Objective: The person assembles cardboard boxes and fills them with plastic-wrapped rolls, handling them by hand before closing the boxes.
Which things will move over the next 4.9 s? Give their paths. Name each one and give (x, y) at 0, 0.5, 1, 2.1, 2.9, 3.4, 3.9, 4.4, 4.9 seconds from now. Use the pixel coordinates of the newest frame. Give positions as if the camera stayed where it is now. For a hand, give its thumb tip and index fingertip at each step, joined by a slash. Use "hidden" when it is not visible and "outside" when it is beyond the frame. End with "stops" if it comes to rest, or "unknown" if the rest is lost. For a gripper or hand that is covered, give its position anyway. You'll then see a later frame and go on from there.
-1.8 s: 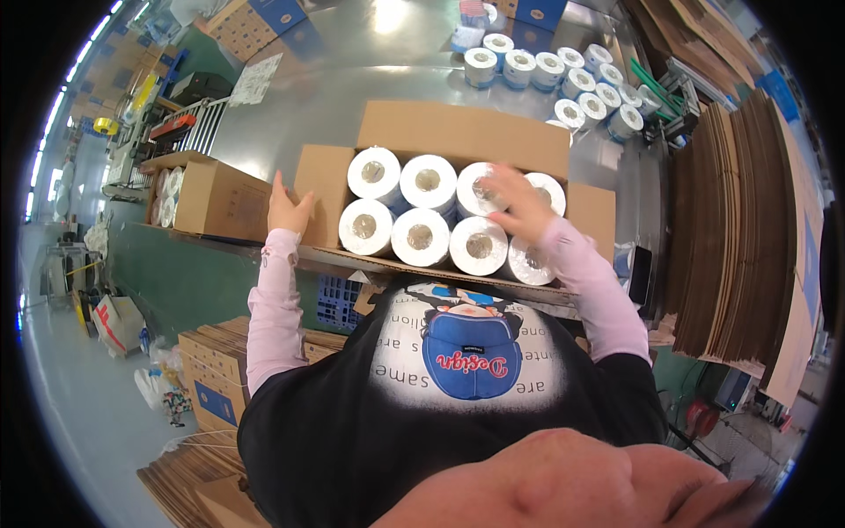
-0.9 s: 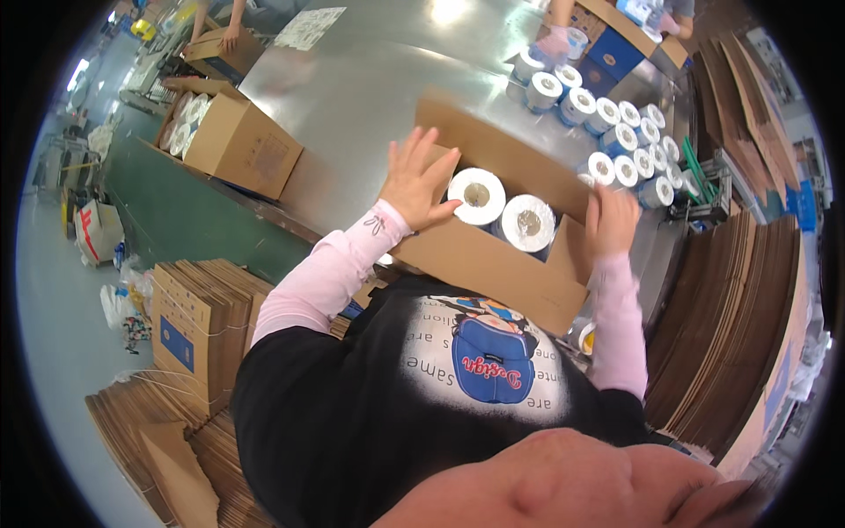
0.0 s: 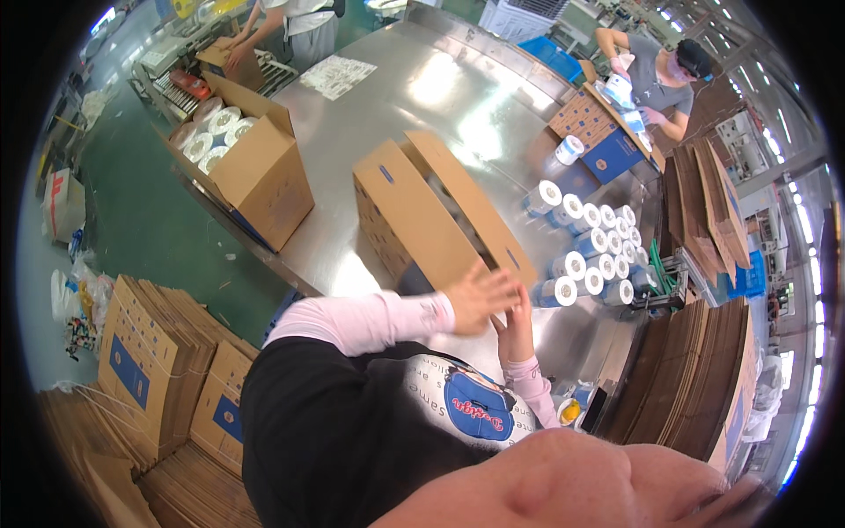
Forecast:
brown cardboard box with blue print: (442, 218) (268, 69) stops
brown cardboard box with blue print: (737, 396) (737, 396) (730, 424) (741, 367) (536, 358) (589, 344) (582, 321) (558, 325) (557, 336)
left hand: (484, 322)/(516, 297) (423, 239)/(428, 211) (391, 333)/(381, 321) (393, 311)/(389, 300) (429, 145)/(384, 122) (406, 210)/(452, 161) (503, 313)/(459, 284) (448, 165)/(442, 144) (446, 313)/(444, 310)
right hand: (517, 305)/(523, 284) (499, 345)/(498, 335) (716, 419)/(725, 423) (716, 403)/(718, 398) (574, 390)/(550, 339) (631, 332)/(620, 324) (555, 318)/(554, 318) (540, 352)/(566, 309) (635, 371)/(626, 365)

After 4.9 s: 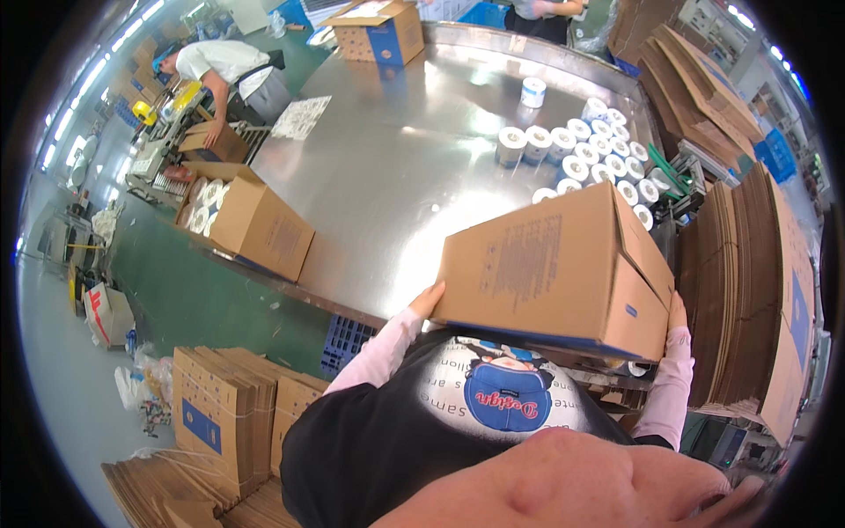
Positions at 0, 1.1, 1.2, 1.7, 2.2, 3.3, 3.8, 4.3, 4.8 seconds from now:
brown cardboard box with blue print: (554, 271) (495, 257) (497, 256) (475, 285) (497, 277) (501, 283) stops
pair of plastic-wrapped rolls: hidden hidden hidden (571, 205) (571, 205) (558, 218) (570, 160) (511, 292) (477, 309)
pair of plastic-wrapped rolls: hidden hidden hidden (614, 227) (614, 227) (596, 231) (608, 248) (542, 302) (519, 315)
left hand: (446, 284)/(449, 283) (390, 199)/(389, 188) (389, 196)/(391, 190) (376, 234)/(377, 225) (444, 185)/(431, 204) (541, 242)/(540, 231) (534, 171)/(537, 163) (505, 307)/(515, 296) (564, 259)/(571, 254)
right hand: (672, 286)/(663, 283) (613, 258)/(629, 224) (621, 266)/(630, 241) (584, 265)/(583, 250) (587, 227)/(602, 230) (580, 236)/(590, 231) (619, 253)/(617, 249) (556, 304)/(550, 292) (590, 291)/(601, 265)

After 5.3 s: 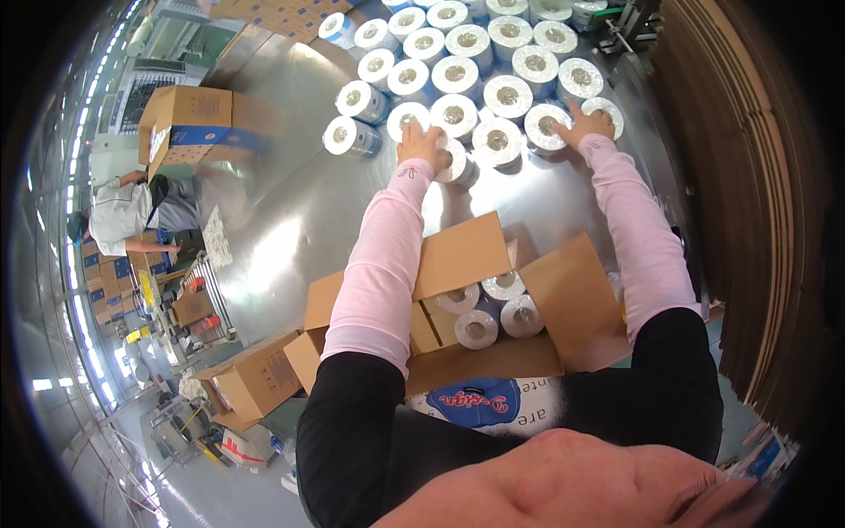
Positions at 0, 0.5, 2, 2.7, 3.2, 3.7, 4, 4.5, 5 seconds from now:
pair of plastic-wrapped rolls: (428, 141) (417, 163) (380, 354) (387, 344) (387, 341) (394, 354) stops
pair of plastic-wrapped rolls: (574, 124) (558, 213) (507, 306) (502, 309) stops
pair of plastic-wrapped rolls: hidden (471, 137) (471, 137) (471, 137) (471, 137) (471, 137) (471, 137) (470, 153) (436, 168)
pair of plastic-wrapped rolls: hidden hidden hidden hidden hidden (562, 123) (562, 123) (560, 108) (579, 221)
left hand: (445, 156)/(442, 130) (431, 175)/(417, 159) (389, 360)/(392, 344) (392, 341)/(398, 329) (390, 359)/(393, 317) (368, 303)/(374, 280) (487, 223)/(488, 191) (476, 172)/(478, 147) (418, 178)/(407, 165)
right hand: (561, 125)/(581, 110) (554, 221)/(559, 206) (480, 323)/(473, 307) (461, 324)/(457, 316) (459, 318)/(454, 310) (492, 309)/(485, 270) (504, 266)/(506, 227) (544, 116)/(558, 98) (547, 235)/(548, 215)

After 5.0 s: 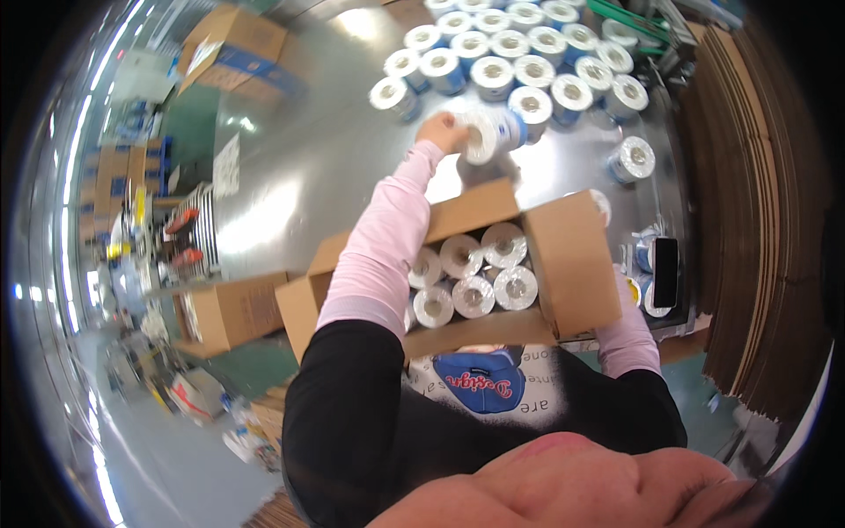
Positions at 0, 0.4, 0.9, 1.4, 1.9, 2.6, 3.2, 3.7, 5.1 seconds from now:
pair of plastic-wrapped rolls: (482, 132) (349, 288) (372, 293) stops
pair of plastic-wrapped rolls: (594, 209) (525, 205) (399, 297) (409, 288) stops
pair of plastic-wrapped rolls: hidden hidden hidden (577, 189) (577, 189) (523, 113) (499, 133) (431, 221) (449, 272)
pair of plastic-wrapped rolls: hidden hidden hidden hidden hidden (610, 172) (574, 185) (623, 161) (498, 257)
left hand: (465, 134)/(455, 124) (324, 284)/(331, 258) (360, 296)/(369, 281) outside outside (524, 116)/(540, 107) (509, 135)/(500, 120) (448, 240)/(463, 198) (448, 166)/(455, 145)
right hand: (560, 222)/(564, 206) (541, 189)/(515, 172) (421, 286)/(404, 263) (485, 245)/(480, 236) (489, 251)/(480, 244) (619, 161)/(624, 153) (565, 188)/(566, 178) (639, 185)/(627, 169) (583, 139)/(585, 125)

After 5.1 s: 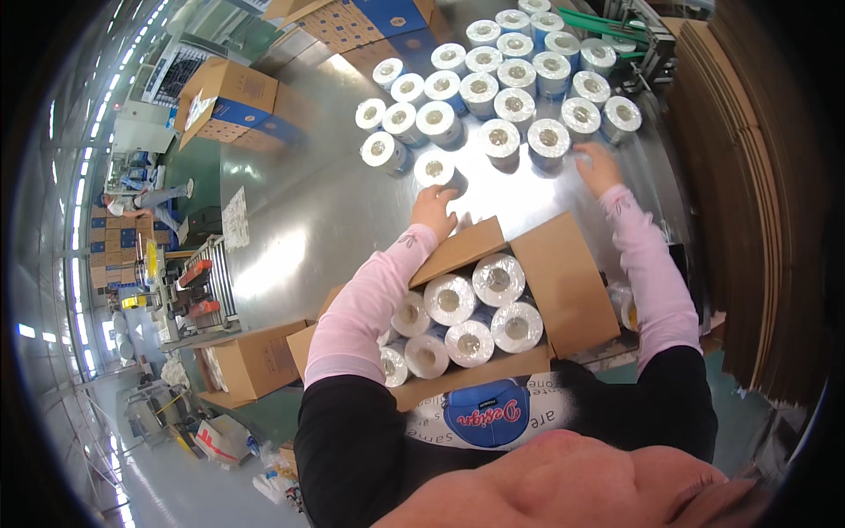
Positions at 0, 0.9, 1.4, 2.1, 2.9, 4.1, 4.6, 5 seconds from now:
brown cardboard box with blue print: (456, 314) (456, 314) (456, 314) (456, 314) (456, 314) (456, 314) (456, 314) (437, 306)
pair of plastic-wrapped rolls: (437, 147) (440, 165) (356, 274) (352, 351) stops
pair of plastic-wrapped rolls: (565, 129) (561, 229) (573, 131) (390, 356) stops
pair of plastic-wrapped rolls: hidden (508, 129) (508, 129) (508, 129) (501, 143) (457, 337) (431, 370) (431, 370)
pair of plastic-wrapped rolls: hidden (608, 113) (608, 113) (608, 113) (611, 121) (567, 135) (513, 280) (530, 271)
left hand: (449, 208)/(453, 186) (450, 176)/(447, 163) (352, 276)/(358, 256) (359, 304)/(363, 285) (504, 155)/(507, 152) (439, 333)/(434, 299) (407, 356)/(400, 326) (324, 365)/(307, 357)
right hand: (577, 161)/(577, 146) (552, 248)/(554, 228) (610, 133)/(584, 118) (495, 241)/(480, 211) (606, 106)/(627, 102) (590, 158)/(572, 126) (516, 317)/(498, 308) (606, 247)/(609, 239)

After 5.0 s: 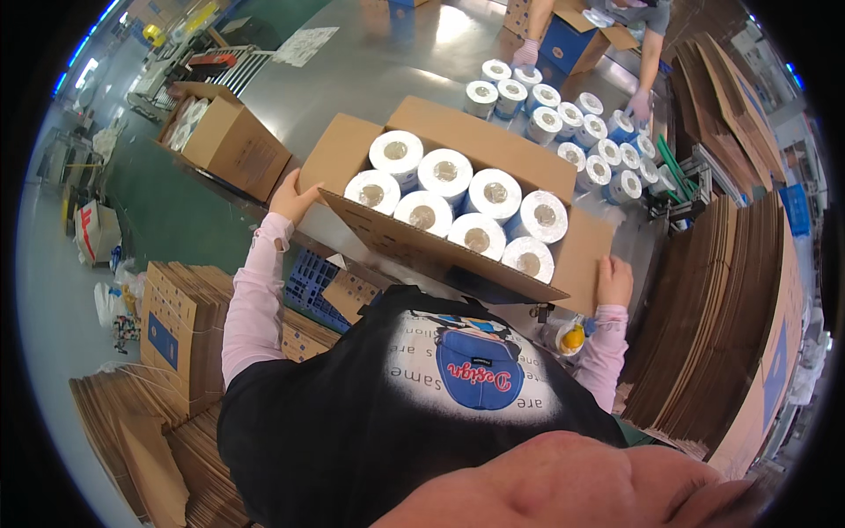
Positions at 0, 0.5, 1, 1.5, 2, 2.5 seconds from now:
brown cardboard box with blue print: (452, 211) (458, 207) (450, 221) (417, 157) (325, 34) (325, 34)
left hand: (315, 183)/(298, 169) (427, 213)/(421, 166) (360, 222)/(342, 202) (379, 159)/(374, 146) (377, 229)/(377, 243) (399, 218)/(431, 213)
right hand: (600, 257)/(602, 256) (531, 160)/(538, 155) (552, 273)/(551, 252) (463, 218)/(495, 201) (349, 196)/(349, 199) (472, 273)/(467, 263)

